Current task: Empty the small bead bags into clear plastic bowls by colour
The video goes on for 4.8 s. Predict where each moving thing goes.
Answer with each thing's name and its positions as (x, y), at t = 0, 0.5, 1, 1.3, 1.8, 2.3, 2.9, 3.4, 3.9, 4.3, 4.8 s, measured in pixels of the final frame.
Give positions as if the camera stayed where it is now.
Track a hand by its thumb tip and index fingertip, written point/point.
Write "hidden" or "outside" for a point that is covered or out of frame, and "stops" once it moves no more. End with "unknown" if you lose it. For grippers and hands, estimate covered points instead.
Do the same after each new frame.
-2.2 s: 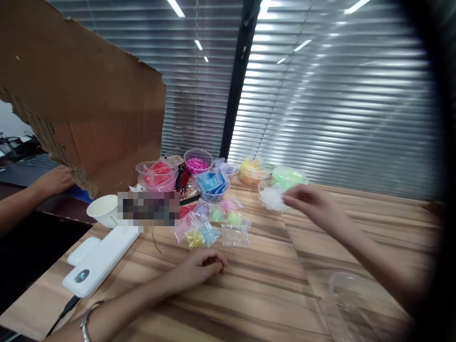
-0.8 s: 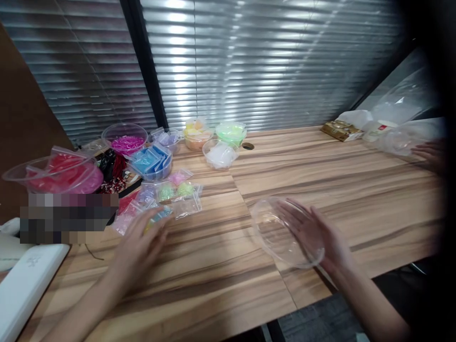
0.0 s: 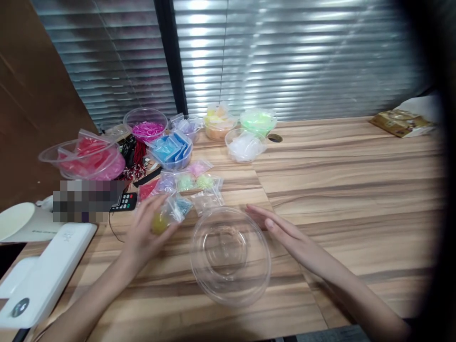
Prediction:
large clear plastic bowl: (230, 255) (237, 283) stops
small clear zip bag: (207, 200) (207, 200) (208, 205) (210, 209) (211, 205) (213, 203) (219, 204) (225, 200) (223, 194) (211, 234) (231, 251)
small bag of yellow beads: (164, 219) (157, 214) (149, 210) (144, 207) (147, 208) stops
right hand: (265, 223)/(249, 208) (234, 201)/(227, 192) (220, 205)/(210, 198) (226, 221)/(212, 201) (225, 217)/(217, 202) (227, 213)/(219, 195) (231, 217)/(225, 197) (234, 211)/(226, 197) (226, 201)/(218, 188) (228, 262)/(217, 200) (250, 297)/(243, 197)

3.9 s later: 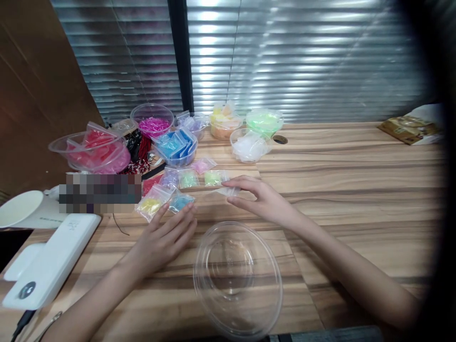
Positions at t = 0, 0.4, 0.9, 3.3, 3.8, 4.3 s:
small clear zip bag: (227, 192) (216, 228) (236, 245) (232, 273) (249, 293) (224, 330)
left hand: (186, 232)/(197, 224) (180, 240)/(186, 229) (235, 269)/(248, 225) unknown
right hand: (229, 199)/(222, 186) (230, 257)/(222, 196) (252, 290)/(250, 193) (251, 301)/(210, 249) (262, 336)/(228, 296) outside/(214, 323)

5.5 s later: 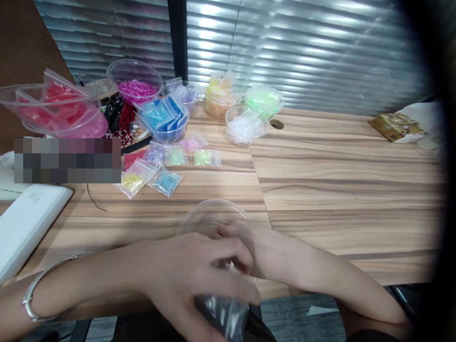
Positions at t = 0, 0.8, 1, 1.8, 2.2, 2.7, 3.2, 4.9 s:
small clear zip bag: (223, 312) (218, 239) (217, 238) (208, 222) (213, 233) (213, 231) stops
left hand: outside/(254, 302) (235, 270)/(246, 231) (235, 269)/(245, 231) (222, 256)/(235, 204) (231, 268)/(240, 193) (233, 267)/(238, 195) (232, 266)/(236, 194) (230, 256)/(236, 195)
right hand: (222, 258)/(217, 259) (228, 296)/(223, 296) (228, 290)/(221, 301) (227, 226)/(223, 238) (252, 208)/(241, 222) (247, 232)/(225, 227) (242, 232)/(223, 231) (245, 226)/(220, 225)

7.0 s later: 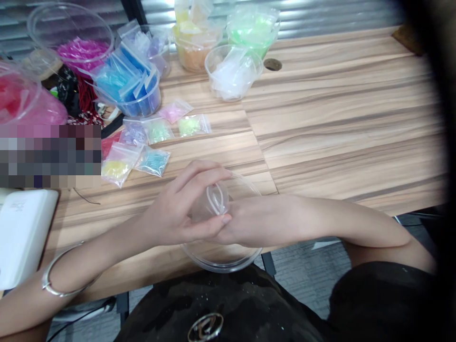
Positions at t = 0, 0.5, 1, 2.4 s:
small clear zip bag: (213, 201) (213, 203) (211, 205) (208, 215)
left hand: (223, 216)/(237, 178) (226, 217)/(236, 179) (225, 219)/(232, 183) (227, 241)/(215, 183)

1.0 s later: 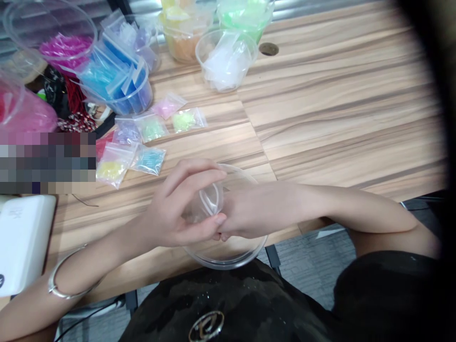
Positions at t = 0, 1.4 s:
small clear zip bag: (207, 201) (203, 213)
left hand: (224, 215)/(228, 177) (225, 238)/(206, 179)

